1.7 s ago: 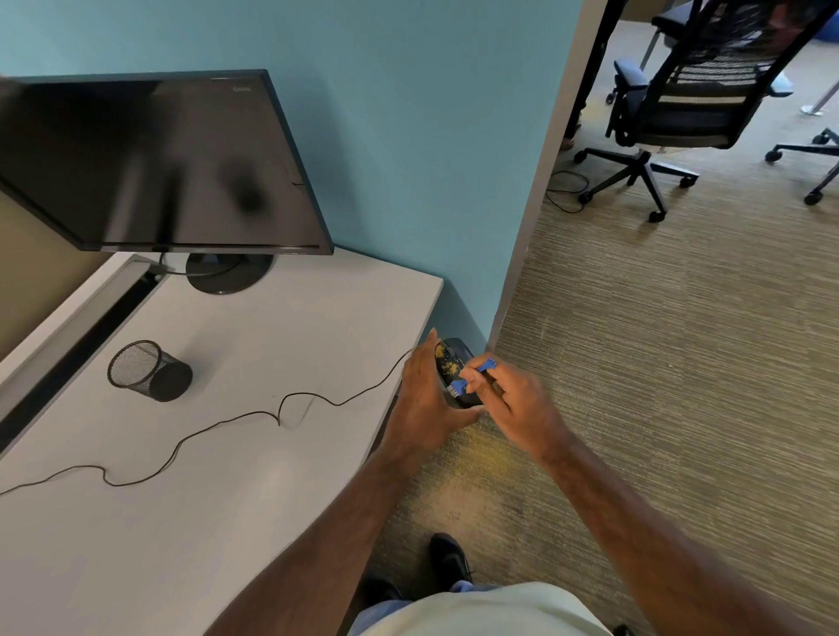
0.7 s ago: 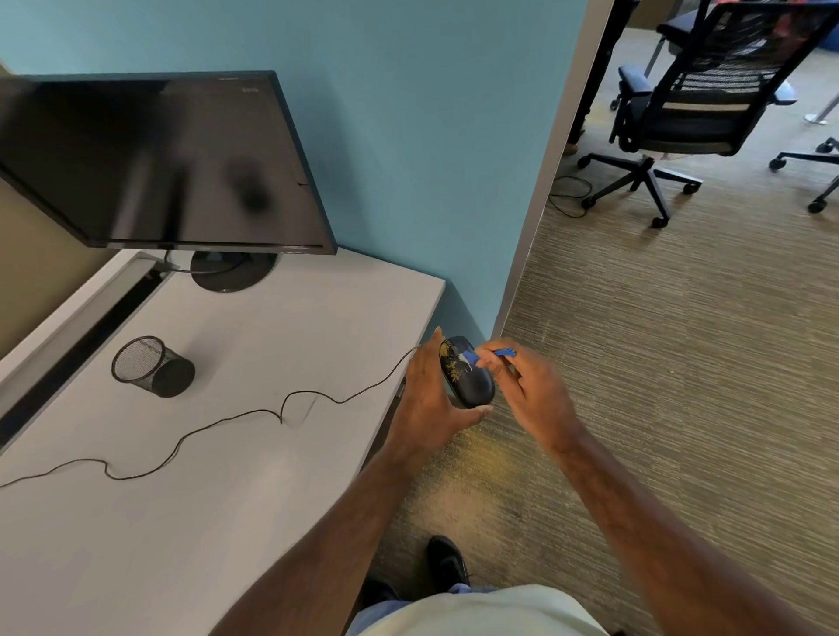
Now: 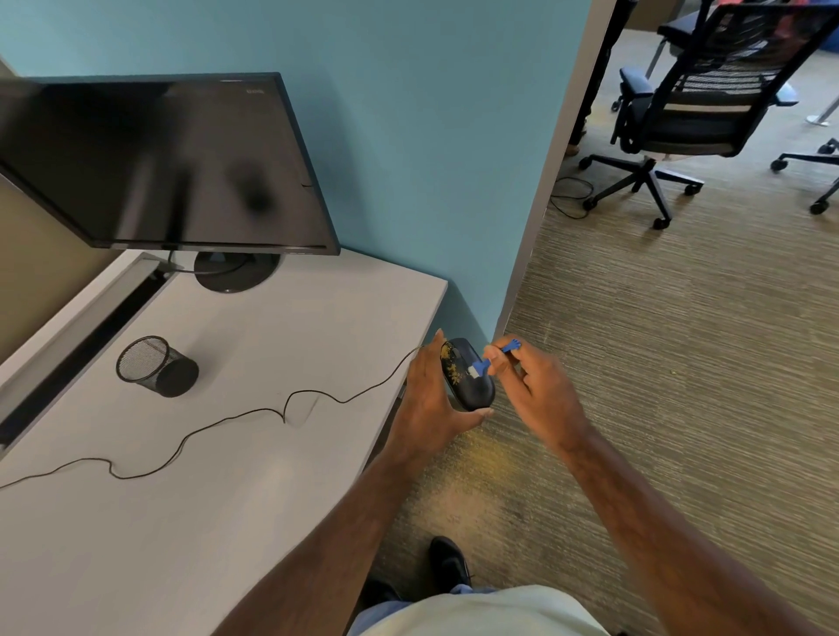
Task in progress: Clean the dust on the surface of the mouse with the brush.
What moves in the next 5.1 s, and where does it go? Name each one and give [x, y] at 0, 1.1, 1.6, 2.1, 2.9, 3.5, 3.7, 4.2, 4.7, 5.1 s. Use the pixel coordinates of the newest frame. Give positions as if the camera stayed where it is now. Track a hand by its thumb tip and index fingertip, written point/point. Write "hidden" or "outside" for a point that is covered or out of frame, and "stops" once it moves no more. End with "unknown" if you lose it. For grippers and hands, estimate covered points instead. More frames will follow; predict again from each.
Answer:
left hand: [494, 416]/[443, 338] [494, 411]/[450, 339] [493, 412]/[442, 336] [490, 406]/[448, 342] stops

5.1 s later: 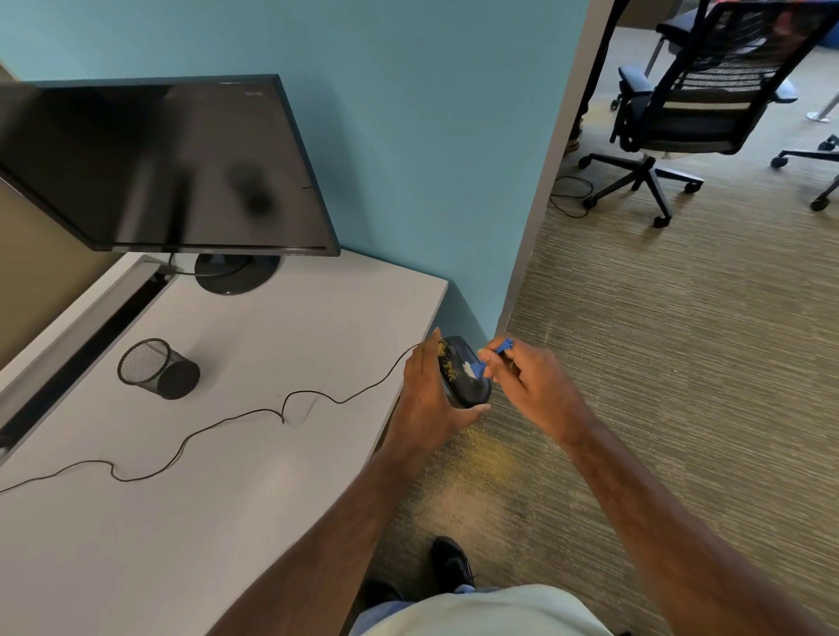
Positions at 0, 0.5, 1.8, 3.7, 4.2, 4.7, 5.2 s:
small blue brush: [490, 358] [507, 357] [514, 337] [469, 367] [475, 351] [474, 356] [469, 366]
right hand: [484, 352]/[484, 361] [508, 348]/[504, 362] [516, 328]/[504, 339] [477, 367]/[461, 354] [477, 356]/[462, 346] [476, 357]/[463, 347] [466, 370]/[454, 358]

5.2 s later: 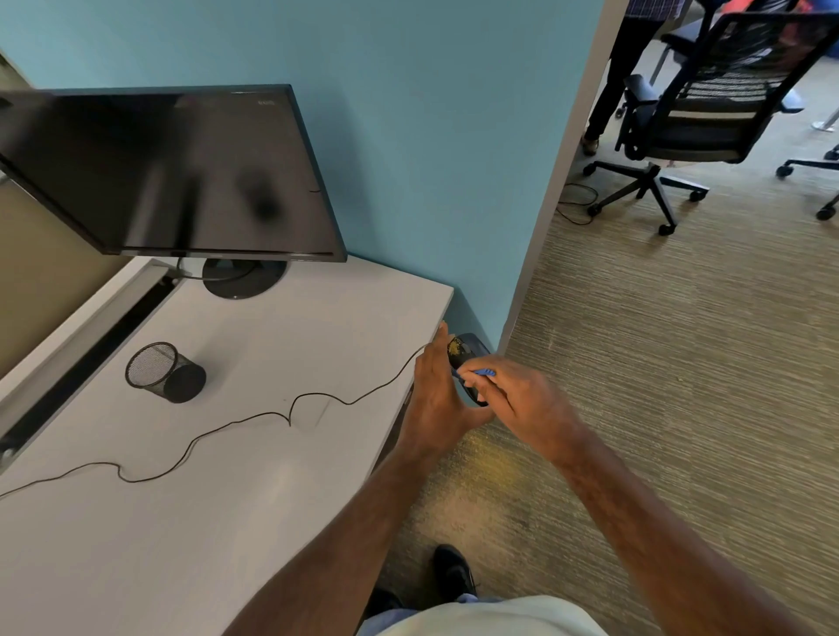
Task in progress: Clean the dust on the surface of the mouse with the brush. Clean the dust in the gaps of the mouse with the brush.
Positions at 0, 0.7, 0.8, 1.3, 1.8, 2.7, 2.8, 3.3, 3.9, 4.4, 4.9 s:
black wired mouse: [472, 368] [481, 378] [481, 380] [481, 382] [480, 378] [479, 376] [479, 378] [477, 375] [481, 374] [479, 375] [490, 388]
small blue brush: [476, 374] [485, 332] [473, 332] [465, 323] [470, 320] [489, 302] [475, 319] [466, 324] [468, 316] [480, 310] [487, 328]
left hand: [504, 407]/[445, 331] [512, 419]/[439, 332] [513, 419]/[438, 329] [514, 424]/[440, 329] [512, 422]/[445, 330] [510, 419]/[447, 331] [511, 417]/[455, 327] [506, 414]/[446, 329] [509, 417]/[454, 323] [511, 420]/[444, 328] [516, 423]/[458, 347]
right hand: [473, 378]/[461, 365] [479, 329]/[475, 339] [467, 328]/[470, 344] [458, 318]/[466, 330] [464, 316]/[467, 326] [483, 298]/[482, 309] [470, 310]/[470, 322] [460, 317]/[468, 329] [454, 314]/[463, 320] [472, 305]/[474, 312] [478, 324]/[489, 333]

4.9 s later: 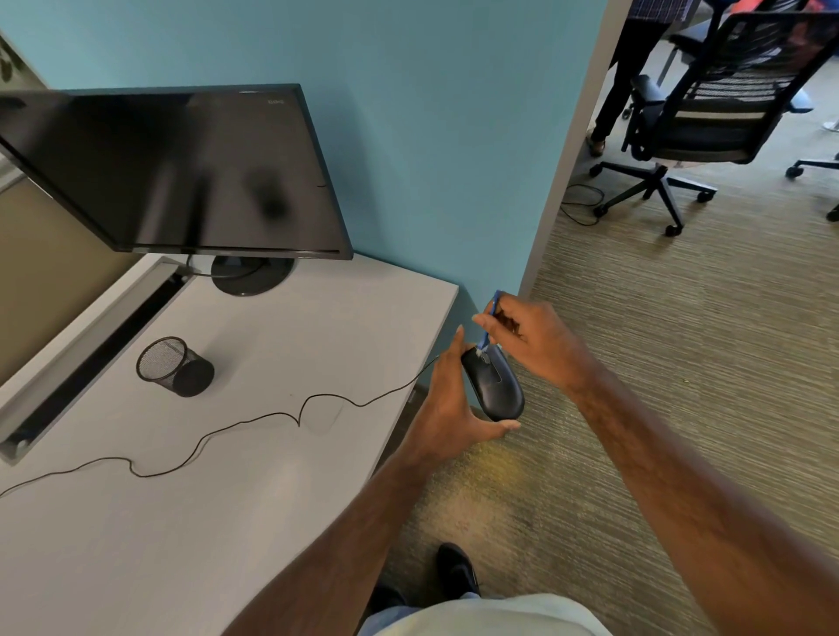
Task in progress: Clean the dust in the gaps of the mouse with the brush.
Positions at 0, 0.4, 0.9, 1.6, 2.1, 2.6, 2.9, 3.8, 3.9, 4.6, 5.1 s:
small blue brush: [490, 323] [494, 329] [504, 328] [501, 330] [504, 338] [497, 351] [499, 346] [514, 339] [514, 346] [529, 354] [530, 343]
left hand: [519, 417]/[462, 343] [518, 433]/[463, 344] [521, 439]/[467, 342] [516, 436]/[467, 341] [516, 439]/[467, 347] [513, 436]/[462, 347] [516, 429]/[459, 343] [520, 436]/[468, 349] [519, 435]/[469, 350] [514, 438]/[461, 350] [512, 427]/[459, 339]
right hand: [482, 319]/[492, 328] [482, 326]/[500, 337] [494, 326]/[504, 337] [490, 329]/[498, 334] [493, 331]/[500, 342] [484, 347]/[498, 357] [491, 342]/[498, 352] [508, 336]/[508, 348] [506, 340]/[511, 356] [526, 340]/[524, 357] [528, 335]/[523, 349]

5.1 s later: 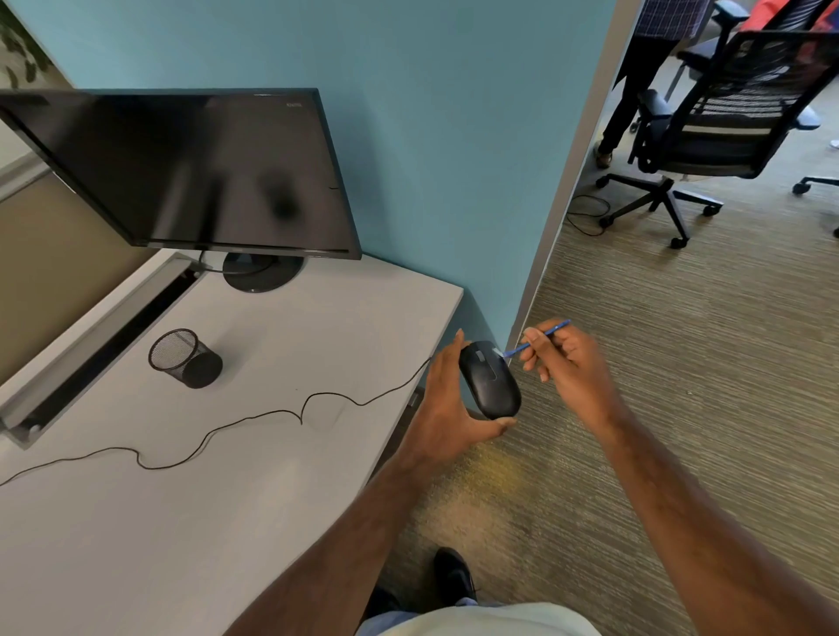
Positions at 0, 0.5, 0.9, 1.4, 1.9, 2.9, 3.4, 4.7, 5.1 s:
black wired mouse: [490, 380] [495, 379] [487, 379] [483, 367] [484, 366] [471, 363] [474, 358] [467, 359] [465, 361]
small blue brush: [532, 341] [528, 332] [543, 354] [517, 354] [496, 348] [489, 367] [497, 343] [500, 336] [495, 343]
left hand: [513, 423]/[463, 336] [514, 425]/[463, 337] [506, 422]/[456, 340] [503, 407]/[462, 331] [507, 404]/[457, 324] [500, 400]/[445, 325] [497, 395]/[445, 318] [491, 397]/[439, 321] [490, 399]/[440, 323]
right hand: [531, 333]/[525, 347] [529, 324]/[519, 339] [540, 337]/[534, 355] [510, 350]/[506, 365] [492, 348]/[484, 357] [484, 363]/[485, 376] [494, 339]/[486, 345] [493, 331]/[491, 338] [489, 341]/[486, 345]

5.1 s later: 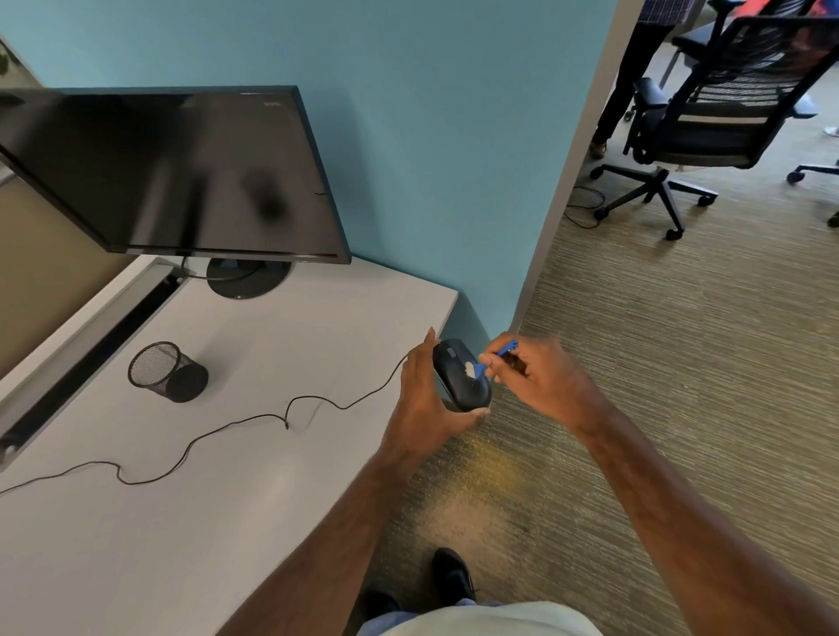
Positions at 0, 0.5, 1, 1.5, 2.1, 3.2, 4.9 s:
black wired mouse: [461, 375] [466, 375] [470, 377] [471, 382] [474, 385] [482, 390] [481, 392]
small blue brush: [493, 358] [495, 358] [497, 361] [497, 358] [496, 355] [490, 354] [484, 340]
left hand: [488, 415]/[434, 336] [489, 414]/[440, 336] [470, 410]/[445, 353] [498, 424]/[446, 339] [499, 429]/[449, 340] [504, 430]/[455, 342] [505, 419]/[457, 349]
right hand: [486, 356]/[483, 360] [488, 360]/[481, 361] [490, 360]/[485, 364] [491, 356]/[484, 361] [490, 351]/[485, 353] [483, 346]/[483, 352] [469, 332]/[489, 349]

